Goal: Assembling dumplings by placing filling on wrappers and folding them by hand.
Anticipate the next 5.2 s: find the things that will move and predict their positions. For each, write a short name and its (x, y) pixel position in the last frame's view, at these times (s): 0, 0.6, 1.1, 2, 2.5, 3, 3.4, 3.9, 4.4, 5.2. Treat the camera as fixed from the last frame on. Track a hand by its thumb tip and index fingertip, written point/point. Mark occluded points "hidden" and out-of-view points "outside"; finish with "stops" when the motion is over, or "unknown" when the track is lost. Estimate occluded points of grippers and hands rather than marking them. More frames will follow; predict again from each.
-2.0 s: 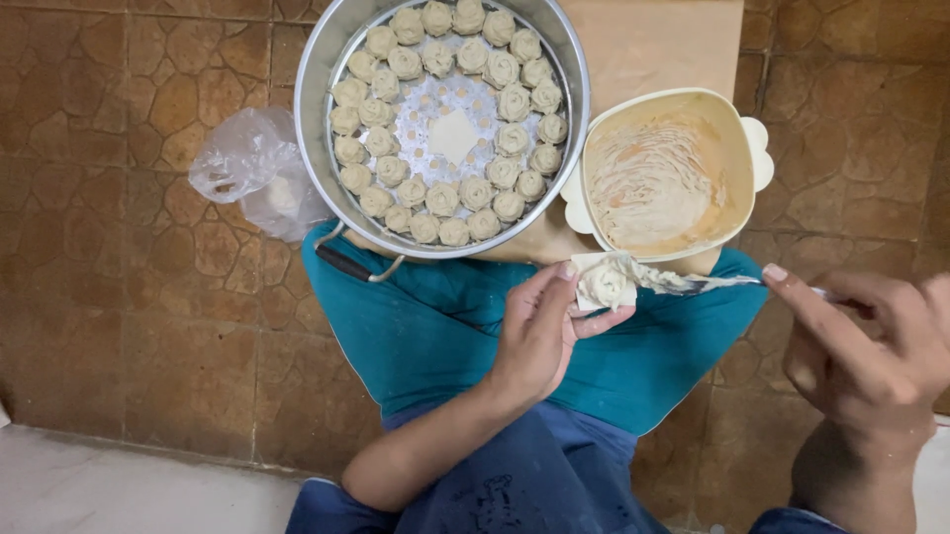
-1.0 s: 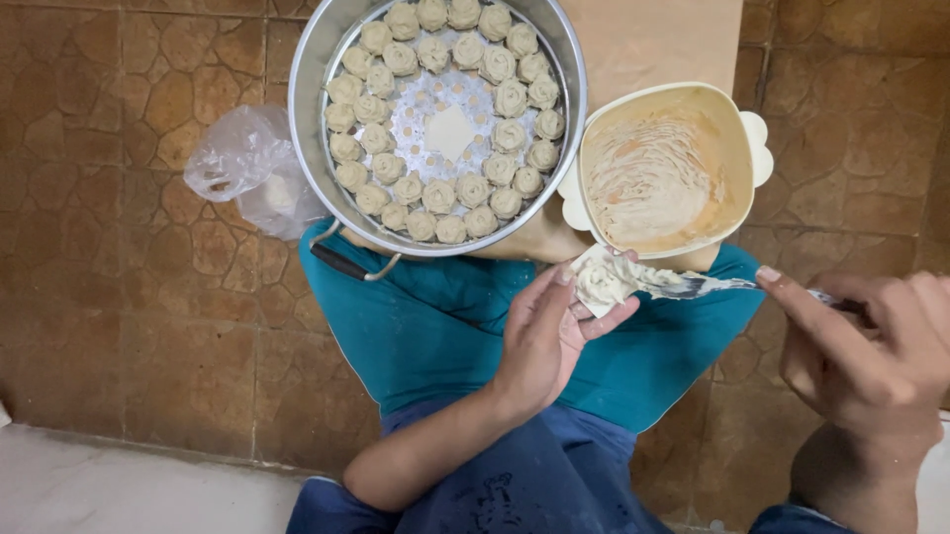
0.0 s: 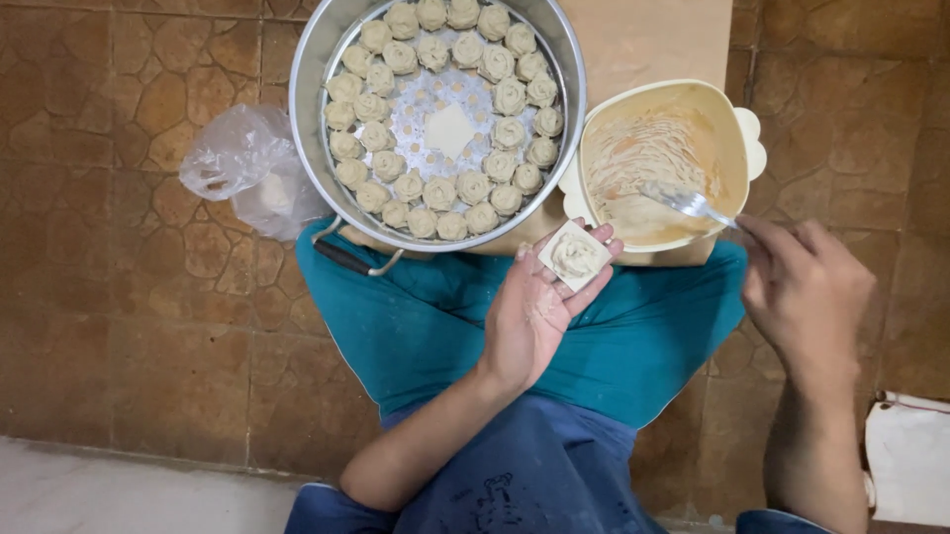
dumpling (square wrapper with filling): (574, 255) (563, 266) (555, 301) (551, 317) (562, 334) (554, 328) (551, 321) (546, 311) (545, 316) (549, 328)
metal fork: (718, 217) (699, 215) (708, 231) stops
left hand: (525, 246)/(582, 218) (517, 257)/(571, 235) (516, 292)/(564, 267) (506, 307)/(557, 283) (515, 317)/(568, 300) (521, 326)/(551, 309) (520, 334)/(538, 307) (527, 326)/(539, 299) (524, 336)/(529, 300) (526, 347)/(528, 319)
right hand: (759, 245)/(751, 225) (722, 236)/(717, 210) (548, 344)/(575, 262) (548, 343)/(567, 291) (557, 350)/(586, 311) (545, 355)/(570, 303) (559, 337)/(590, 299) (562, 332)/(588, 289) (568, 334)/(575, 283) (563, 345)/(566, 311)

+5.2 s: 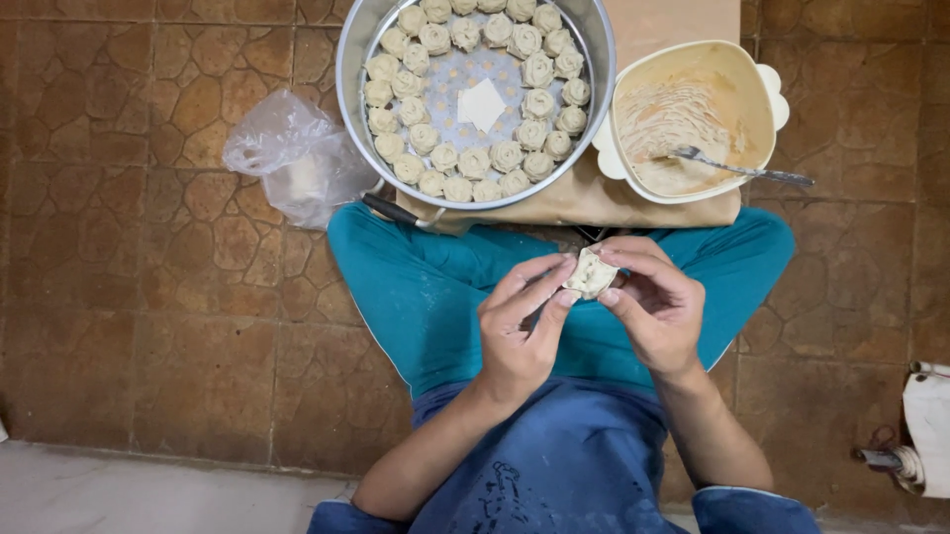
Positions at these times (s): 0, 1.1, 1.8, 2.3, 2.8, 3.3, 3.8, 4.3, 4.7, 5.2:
dumpling (square wrapper with filling): (589, 273) (591, 265) (565, 287) (570, 256) (582, 209) stops
metal fork: (738, 169) (738, 169) (738, 169) (738, 169) (735, 179) (716, 167) (720, 176) (689, 188) (705, 171) (730, 170)
left hand: (570, 290)/(571, 263) (565, 298)/(574, 261) (537, 218)/(627, 212) (547, 191)/(625, 185) (561, 159)/(624, 150) (566, 160)/(624, 150) (562, 164)/(618, 151) (564, 166)/(613, 146) (568, 166)/(616, 144) (571, 169)/(617, 147)
right hand: (602, 293)/(604, 259) (597, 297)/(610, 246) (565, 313)/(559, 247) (728, 219)/(751, 179) (745, 192)/(739, 169) (742, 183)/(740, 180) (757, 189)/(749, 178) (711, 176)/(719, 182) (729, 169)/(718, 171) (749, 175)/(764, 176)

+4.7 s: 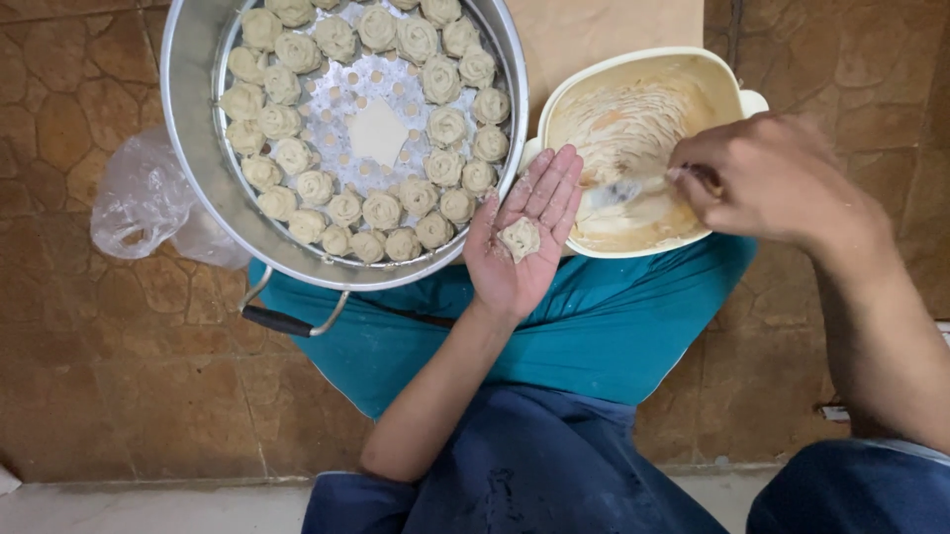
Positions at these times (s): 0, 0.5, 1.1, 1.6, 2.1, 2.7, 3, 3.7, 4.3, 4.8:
dumpling (square wrapper with filling): (520, 239) (522, 244) (523, 242) (518, 245) (542, 278) (525, 346) (518, 354) (510, 370) (493, 385) (479, 390)
metal fork: (658, 182) (688, 178) (673, 184) (725, 186) (721, 275) (618, 366) (613, 386) (605, 399) (609, 405) (609, 412)
left hand: (492, 193)/(551, 152) (497, 197)/(553, 156) (484, 191)/(555, 154) (482, 190)/(547, 154) (505, 211)/(596, 185) (492, 273)/(598, 260) (492, 290)/(596, 277) (479, 306)/(587, 306) (454, 324)/(563, 305) (435, 335)/(525, 284)
right hand: (687, 176)/(676, 173) (713, 179)/(730, 180) (692, 179)/(697, 175) (750, 188)/(756, 182) (762, 275)/(758, 265) (682, 363)/(670, 359) (689, 400)/(645, 376) (684, 412)/(608, 386) (698, 422)/(612, 394) (700, 437)/(611, 406)

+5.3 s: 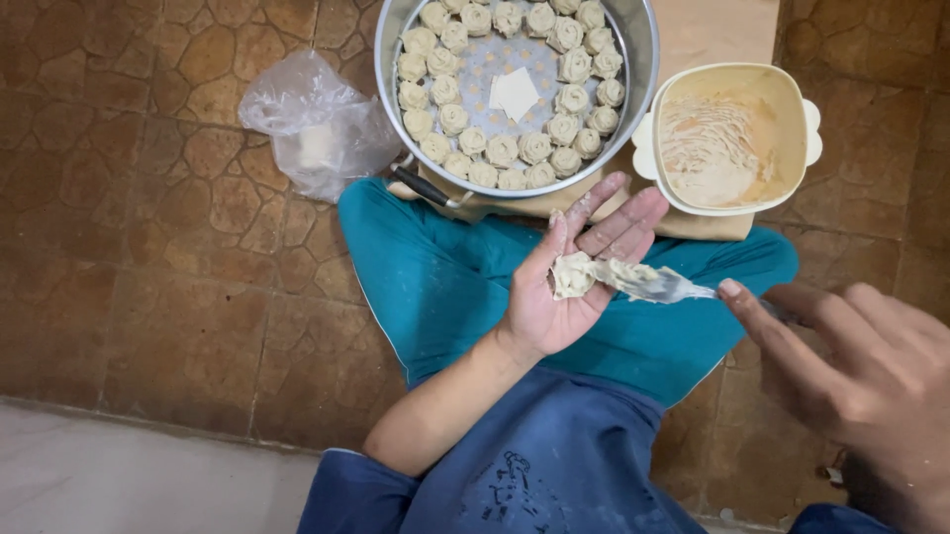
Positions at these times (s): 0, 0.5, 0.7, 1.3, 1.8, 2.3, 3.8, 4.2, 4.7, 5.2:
dumpling (square wrapper with filling): (572, 274) (573, 270) (575, 271) (577, 279) (575, 275) (586, 276) (586, 287) (579, 279) (591, 261) (635, 221)
metal fork: (714, 294) (697, 286) (696, 294) (708, 299) (717, 295) (700, 293) (709, 303) (727, 312) (828, 214) (780, 187)
left hand: (558, 210)/(619, 173) (578, 216)/(630, 185) (578, 217)/(626, 181) (582, 235)/(626, 187) (569, 232)/(620, 192) (587, 231)/(628, 199) (581, 246)/(630, 212) (568, 231)/(618, 208) (578, 212)/(632, 193) (629, 176)/(674, 166)
right hand: (787, 334)/(724, 281) (769, 319)/(712, 279) (770, 318)/(713, 286) (779, 328)/(722, 288) (781, 331)/(726, 287) (769, 319)/(713, 283) (780, 335)/(725, 294) (793, 336)/(759, 303) (862, 240)/(860, 231) (804, 187)/(817, 202)

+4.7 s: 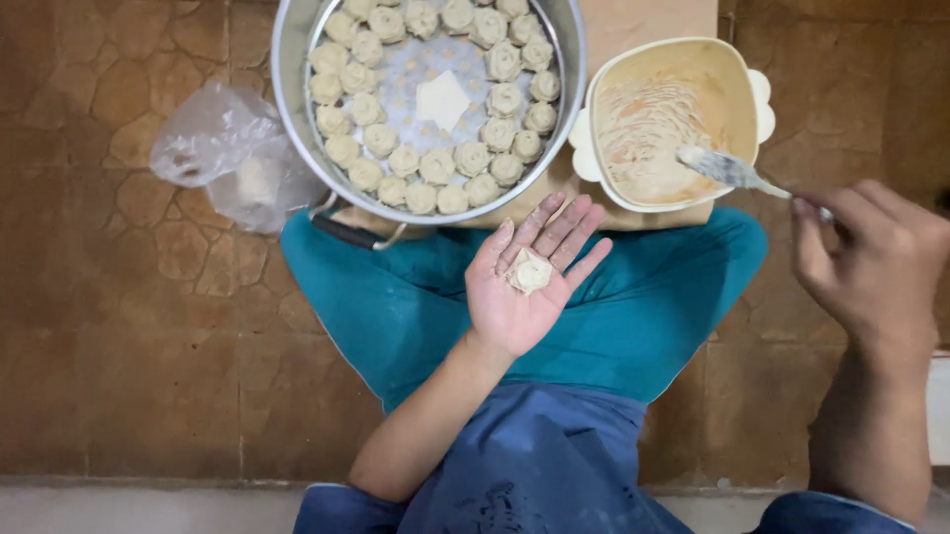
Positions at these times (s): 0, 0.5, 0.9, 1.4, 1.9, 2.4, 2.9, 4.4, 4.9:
dumpling (square wrapper with filling): (528, 271) (574, 217) (577, 214) (577, 213) (566, 211) (572, 268) (564, 300) (543, 297) (538, 300)
metal fork: (767, 187) (722, 159) (696, 167) (695, 166) (748, 153) (689, 259) (662, 283) (673, 293) (668, 296)
left hand: (508, 222)/(560, 195) (561, 172)/(608, 153) (565, 169)/(609, 152) (566, 166)/(612, 148) (553, 162)/(598, 136) (552, 209)/(622, 190) (543, 235)/(631, 236) (534, 247)/(590, 206) (534, 254)/(584, 198)
right hand: (804, 211)/(801, 202) (745, 156)/(760, 171) (715, 158)/(720, 161) (710, 160)/(712, 158) (776, 153)/(784, 158) (723, 251)/(723, 244) (721, 279)/(696, 275) (770, 341)/(691, 289) (754, 338)/(681, 291)

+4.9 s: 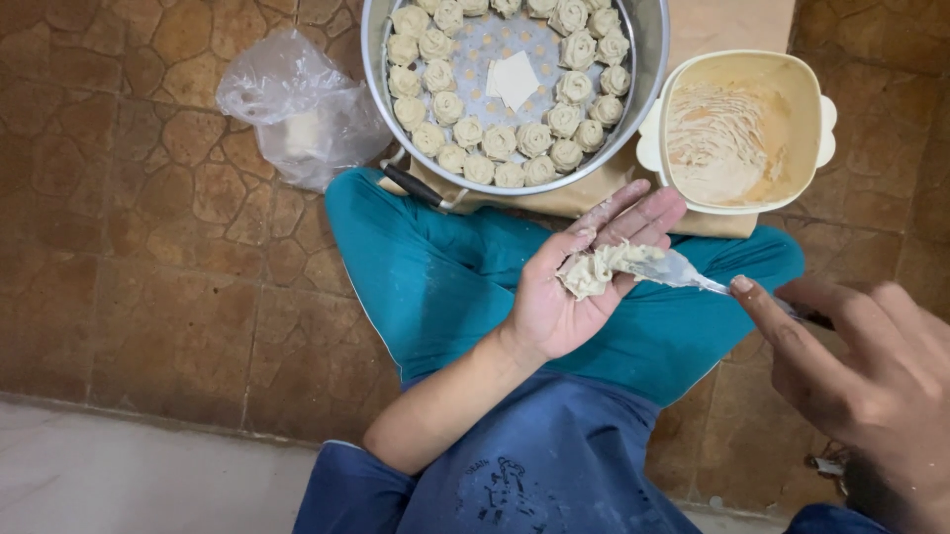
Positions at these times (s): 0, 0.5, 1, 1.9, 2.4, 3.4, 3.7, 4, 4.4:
dumpling (square wrapper with filling): (583, 274) (573, 273) (566, 263) (579, 265) (586, 269) (579, 271) (580, 278) (583, 278) (576, 274)
metal fork: (718, 286) (713, 288) (693, 287) (703, 274) (696, 275) (720, 284) (709, 289) (696, 292) (717, 290)
left hand: (589, 226)/(645, 179) (565, 222)/(638, 172) (564, 213)/(621, 161) (574, 224)/(631, 176) (583, 212)/(638, 185) (583, 225)/(628, 177) (572, 235)/(633, 189) (591, 238)/(636, 187) (583, 229)/(620, 179)
right hand: (800, 339)/(737, 280) (790, 317)/(728, 282) (768, 306)/(708, 280) (777, 306)/(722, 273) (768, 300)/(711, 269) (795, 314)/(737, 277) (786, 325)/(729, 282) (772, 315)/(714, 284) (796, 321)/(737, 286)

